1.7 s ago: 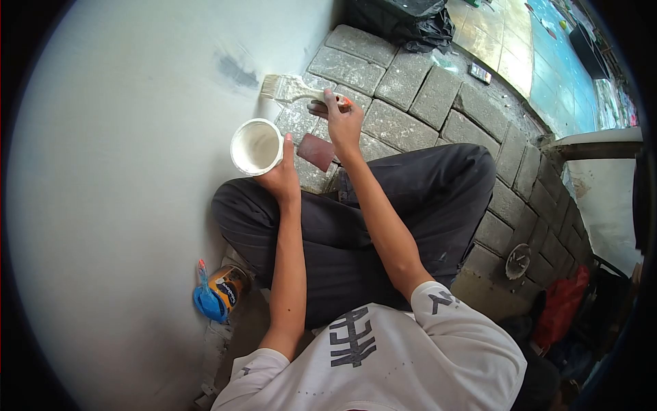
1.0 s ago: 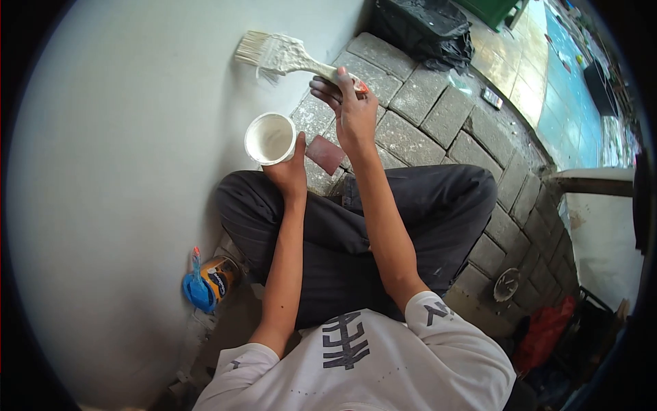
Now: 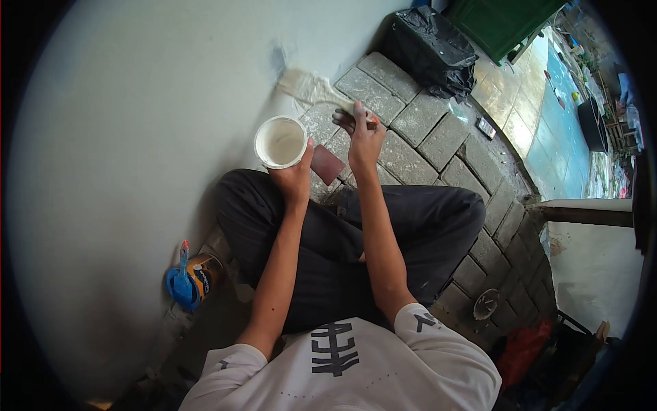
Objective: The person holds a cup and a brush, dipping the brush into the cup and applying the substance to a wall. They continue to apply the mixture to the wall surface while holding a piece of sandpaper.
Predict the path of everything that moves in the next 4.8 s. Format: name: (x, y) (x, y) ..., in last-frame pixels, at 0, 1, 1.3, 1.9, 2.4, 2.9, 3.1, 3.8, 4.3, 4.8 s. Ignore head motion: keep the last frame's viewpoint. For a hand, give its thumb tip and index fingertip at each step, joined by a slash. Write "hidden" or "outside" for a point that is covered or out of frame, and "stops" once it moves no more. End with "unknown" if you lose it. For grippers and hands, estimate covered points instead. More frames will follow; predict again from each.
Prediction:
paintbrush with orange-tipped handle: (324, 95) (334, 104) (319, 75) (325, 96) (333, 108) (327, 96) (337, 89) (323, 73) (326, 76) (326, 98)
right hand: (359, 104)/(347, 106) (350, 109)/(346, 110) (359, 90)/(344, 91) (352, 102)/(342, 105) (350, 113)/(343, 115) (355, 103)/(345, 105) (364, 98)/(351, 102) (361, 88)/(344, 90) (363, 91)/(348, 92) (349, 100)/(340, 106)

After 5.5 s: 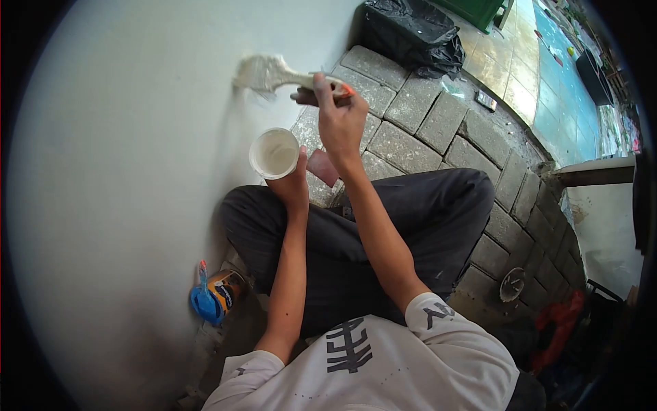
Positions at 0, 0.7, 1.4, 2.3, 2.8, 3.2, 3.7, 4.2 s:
paintbrush with orange-tipped handle: (289, 78) (297, 76) (373, 81) (343, 88) (344, 87) (363, 70) (359, 72) (347, 83)
left hand: (304, 149)/(279, 142) (302, 150)/(278, 144) (305, 149)/(279, 143) (310, 148)/(290, 142) stops
right hand: (320, 80)/(313, 85) (329, 81)/(320, 87) (384, 90)/(377, 93) (354, 93)/(354, 94) (357, 94)/(355, 92) (368, 79)/(369, 75) (367, 76)/(364, 75) (358, 90)/(354, 84)

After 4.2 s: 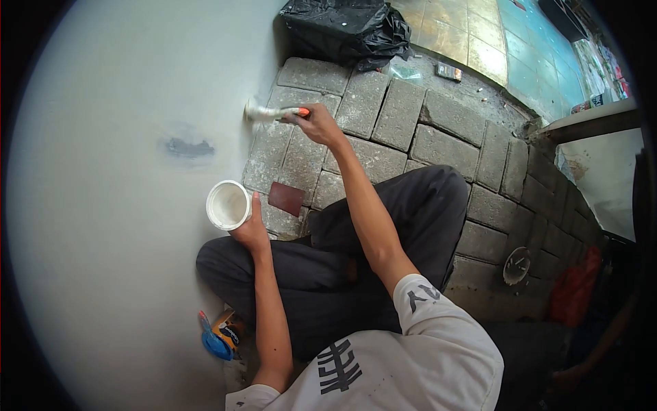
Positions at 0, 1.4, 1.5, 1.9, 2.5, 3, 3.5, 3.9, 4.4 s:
white plastic paint cup: (229, 206) (229, 206) (229, 205) (228, 207) (234, 201) (245, 198) (251, 196) (251, 198) (244, 196)
paintbrush with orange-tipped handle: (275, 113) (281, 103) (277, 115) (283, 110) (254, 119) (234, 196) (237, 199) (237, 198) (251, 173)
right hand: (288, 117)/(284, 111) (289, 113)/(286, 103) (287, 121)/(284, 113) (290, 120)/(287, 113) (276, 97)/(279, 99) (231, 182)/(243, 176) (229, 198)/(246, 194) (228, 198)/(247, 193) (254, 153)/(272, 158)

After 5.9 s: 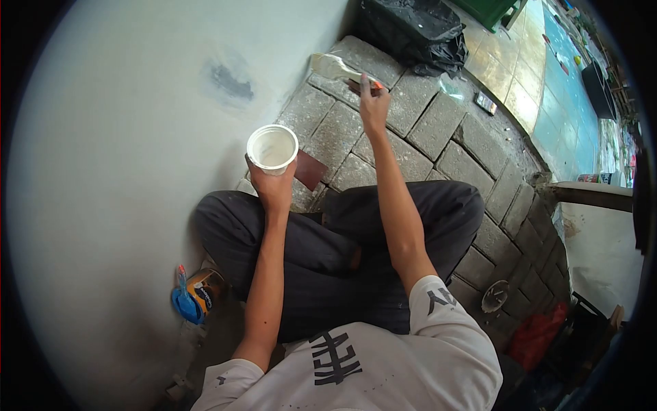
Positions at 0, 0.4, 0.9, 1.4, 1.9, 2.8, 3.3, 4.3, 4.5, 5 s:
paintbrush with orange-tipped handle: (346, 73) (303, 119) (309, 114) (323, 97) (325, 96) (330, 92) (329, 87) (351, 66) (375, 50) (362, 55)
right hand: (363, 75)/(355, 79) (320, 124)/(317, 117) (318, 127)/(315, 115) (331, 110)/(331, 98) (335, 107)/(334, 97) (344, 95)/(340, 92) (340, 91)/(337, 85) (367, 74)/(363, 74) (379, 55)/(378, 51) (378, 60)/(373, 62)

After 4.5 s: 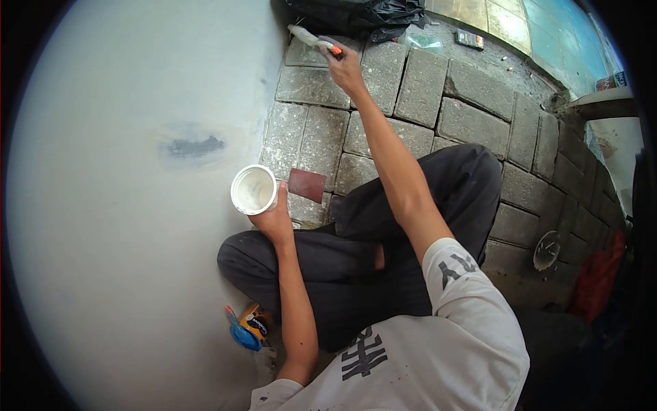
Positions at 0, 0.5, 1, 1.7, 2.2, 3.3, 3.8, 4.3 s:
paintbrush with orange-tipped handle: (315, 42) (304, 55) (301, 66) (296, 60) (286, 85) (268, 138) (267, 139) (263, 156)
left hand: (281, 182)/(258, 181) (283, 181)/(258, 179) (285, 183)/(259, 178) (282, 182)/(258, 179) (282, 182)/(259, 180) (276, 187)/(251, 186) (277, 196)/(252, 194) (286, 195)/(251, 190)
right hand: (321, 45)/(319, 41) (321, 52)/(320, 55) (320, 59)/(319, 61) (311, 59)/(308, 55) (300, 78)/(296, 77) (279, 141)/(274, 133) (282, 140)/(274, 133) (277, 159)/(272, 150)

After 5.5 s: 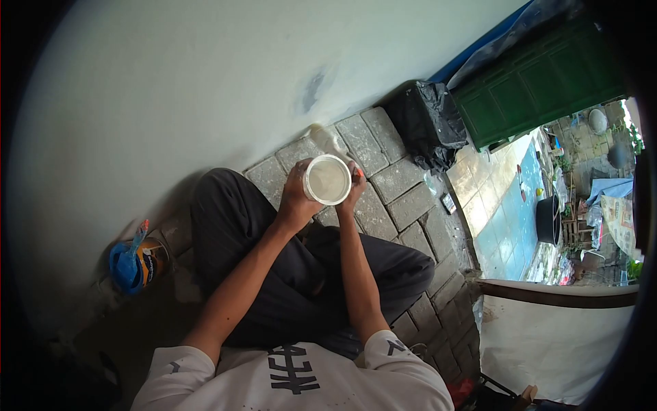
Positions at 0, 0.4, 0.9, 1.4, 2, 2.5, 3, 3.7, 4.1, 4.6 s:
white plastic paint cup: (327, 180) (329, 180) (328, 179) (331, 186) (328, 196) (330, 194) (321, 178) (314, 173) (308, 169) (304, 167)
paintbrush with orange-tipped handle: (334, 147) (325, 148) (326, 147) (333, 139) (346, 119) (340, 128) (335, 134) (356, 109) (341, 129) (348, 106)
left hand: (330, 193)/(319, 162) (332, 194)/(325, 164) (331, 193)/(325, 164) (332, 199)/(327, 168) (334, 205)/(328, 175) (336, 206)/(328, 175) (330, 195)/(323, 168) (324, 185)/(317, 166) (325, 185)/(311, 161) (321, 178)/(309, 160)
right hand: (349, 162)/(341, 161) (351, 162)/(343, 161) (353, 162)/(344, 163) (360, 155)/(348, 152) (383, 148)/(367, 137) (375, 147)/(359, 142) (359, 156)/(348, 155) (383, 145)/(370, 135) (362, 153)/(352, 148) (375, 141)/(356, 133)

